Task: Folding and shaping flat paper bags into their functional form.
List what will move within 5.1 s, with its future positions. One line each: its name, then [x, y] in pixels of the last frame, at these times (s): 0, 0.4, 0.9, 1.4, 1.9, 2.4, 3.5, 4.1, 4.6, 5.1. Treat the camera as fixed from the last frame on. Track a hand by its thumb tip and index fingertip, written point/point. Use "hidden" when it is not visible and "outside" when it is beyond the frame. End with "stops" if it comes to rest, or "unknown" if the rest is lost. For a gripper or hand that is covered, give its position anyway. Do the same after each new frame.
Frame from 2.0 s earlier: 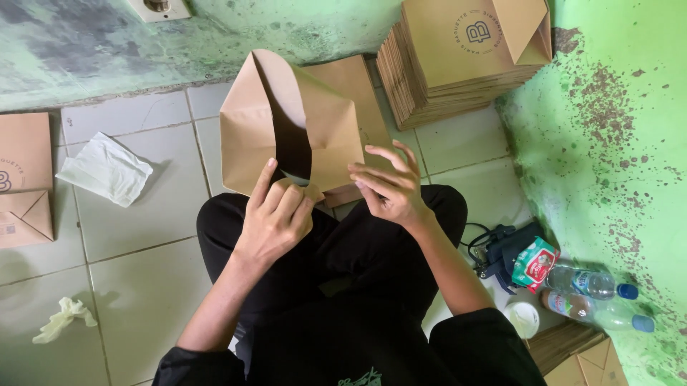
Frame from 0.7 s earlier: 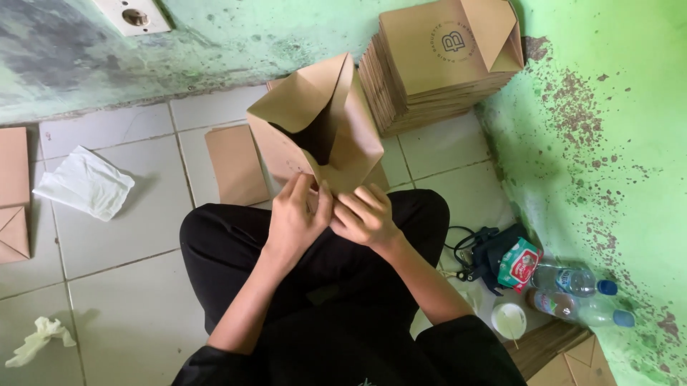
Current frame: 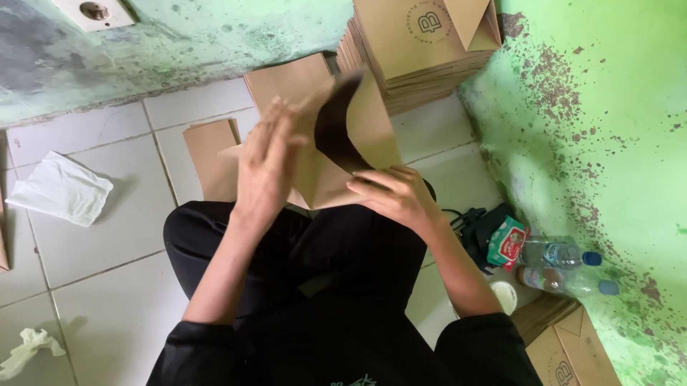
brown paper bag with logo: [322, 145] [321, 130] [323, 130] [327, 133] [339, 161] [295, 176] [290, 184] [297, 181] [300, 184] [299, 189]
left hand: [305, 135]/[293, 112] [331, 194]/[337, 187] [344, 191]/[347, 194] [333, 198]/[313, 193] [343, 214]/[325, 153] [357, 209]/[360, 154] [353, 214]/[353, 162] [343, 192]/[353, 177] [333, 190]/[325, 189] [341, 182]/[329, 185]
right hand: [355, 193]/[347, 183] [356, 193]/[350, 187] [359, 190]/[356, 195] [365, 195]/[376, 191] [382, 219]/[424, 198] [367, 187]/[371, 194] [358, 193]/[355, 197] [346, 200]/[347, 187] [354, 190]/[348, 190] [362, 179]/[347, 176]

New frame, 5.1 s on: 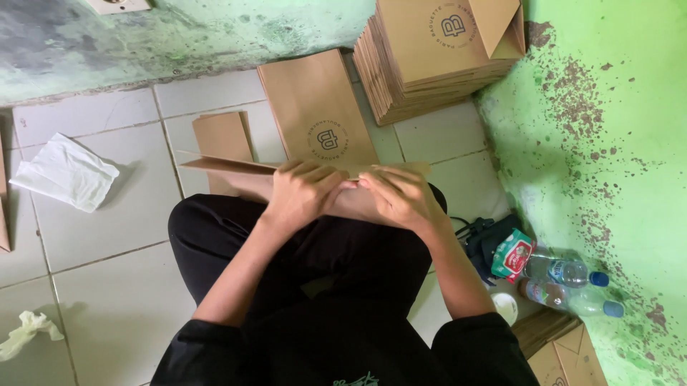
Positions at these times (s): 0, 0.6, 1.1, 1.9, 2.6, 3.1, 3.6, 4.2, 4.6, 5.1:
brown paper bag with logo: [306, 184] [323, 146] [333, 131] [303, 179] [302, 187] [304, 187] [304, 181] [304, 193] stops
left hand: [351, 179]/[336, 181] [320, 202]/[317, 157] [315, 199]/[330, 203] [336, 206]/[331, 176] [342, 219]/[341, 168] [335, 217]/[336, 173] [332, 198]/[342, 169] [347, 192]/[345, 188] [347, 190]/[340, 193] [338, 188]/[337, 189]
right hand: [372, 177]/[357, 173] [423, 145]/[416, 135] [422, 140]/[421, 132] [386, 167]/[389, 158] [370, 189]/[370, 197] [366, 190]/[358, 183] [353, 208]/[362, 177] [359, 201]/[361, 185] [362, 194]/[355, 188] [366, 186]/[357, 183]

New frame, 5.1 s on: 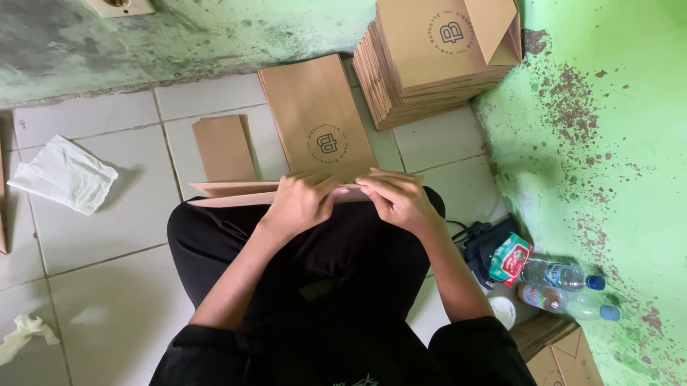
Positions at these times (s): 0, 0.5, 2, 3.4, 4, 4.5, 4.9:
brown paper bag with logo: [306, 190] [319, 170] [312, 124] stops
left hand: [340, 187]/[339, 188] [298, 167]/[297, 164] [274, 182]/[286, 148] [287, 140]/[280, 143] [280, 142]/[278, 137] [296, 144]/[298, 136] [307, 148]/[297, 138]
right hand: [367, 185]/[358, 181] [387, 175]/[374, 166] [350, 182]/[328, 150] [346, 118]/[351, 131] [344, 129]/[347, 126] [341, 146]/[331, 120] [312, 146]/[331, 114]

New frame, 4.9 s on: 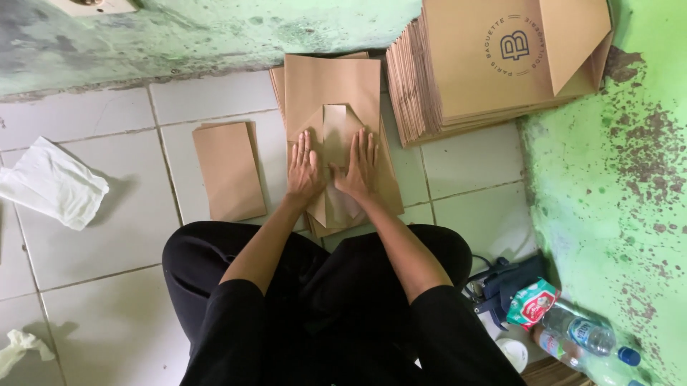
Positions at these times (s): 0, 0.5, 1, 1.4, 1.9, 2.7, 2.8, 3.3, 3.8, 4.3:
brown paper bag with logo: [333, 139] [334, 139] [336, 139] [335, 140] [333, 146] [331, 142] [332, 145] [332, 135] [332, 129] [331, 125]
left hand: [322, 164]/[313, 151] [336, 165]/[318, 146] [315, 154]/[313, 147] [313, 177]/[318, 158] [311, 171]/[308, 162] [323, 215]/[325, 175] [303, 225]/[319, 172] [302, 200]/[304, 187] [312, 188]/[317, 177] [328, 192]/[319, 169]
right hand: [329, 163]/[355, 130] [353, 147]/[355, 111] [359, 146]/[358, 146] [348, 181]/[334, 150] [350, 163]/[348, 154] [338, 212]/[339, 182] [352, 225]/[340, 189] [356, 208]/[356, 193] [361, 180]/[352, 173] [338, 189]/[351, 172]

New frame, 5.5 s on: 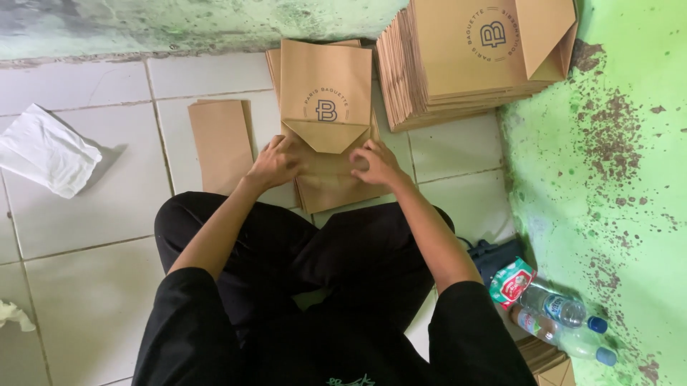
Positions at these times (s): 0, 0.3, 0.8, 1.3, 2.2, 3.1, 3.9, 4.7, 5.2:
brown paper bag with logo: [326, 107] [332, 127] [328, 125] [331, 129] [328, 130] [328, 130] [328, 130] [329, 129] [327, 123]
brown rectangular cardboard insert: [221, 146] [221, 146] [221, 146] [221, 146] [231, 137] [295, 197] [320, 156] [330, 155] [329, 149]
left hand: [300, 173]/[296, 164] [321, 180]/[318, 133] [306, 163]/[321, 138] [283, 163]/[288, 138] [225, 160]/[208, 149] [270, 193]/[262, 181] [291, 157]/[281, 141] [323, 172]/[317, 148] [316, 167]/[332, 141]
right hand: [353, 173]/[354, 162] [337, 169]/[354, 120] [351, 157]/[340, 130] [363, 162]/[365, 140] [344, 162]/[345, 151] [339, 170]/[345, 155] [357, 150]/[380, 136] [363, 146]/[373, 134] [353, 144]/[367, 130]

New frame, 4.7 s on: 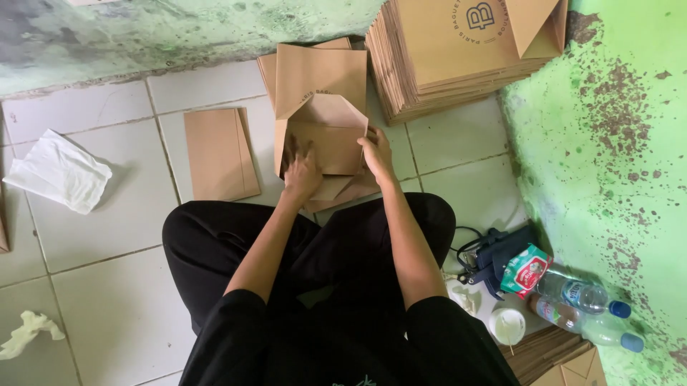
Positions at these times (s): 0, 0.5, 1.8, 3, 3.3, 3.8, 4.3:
brown paper bag with logo: [321, 123] [319, 118] [319, 119] [323, 118] [325, 125] [321, 111] [325, 107]
left hand: [321, 167]/[313, 145] [315, 164]/[328, 137] [288, 132]/[291, 130] [316, 175]/[311, 151] [297, 196]/[312, 160] [306, 172]/[300, 164] [315, 173]/[311, 155]
right hand: [357, 137]/[367, 126] [347, 137]/[361, 122] [344, 129]/[340, 127] [345, 156]/[341, 145] [349, 201]/[341, 159] [344, 174]/[352, 171] [330, 167]/[343, 153]

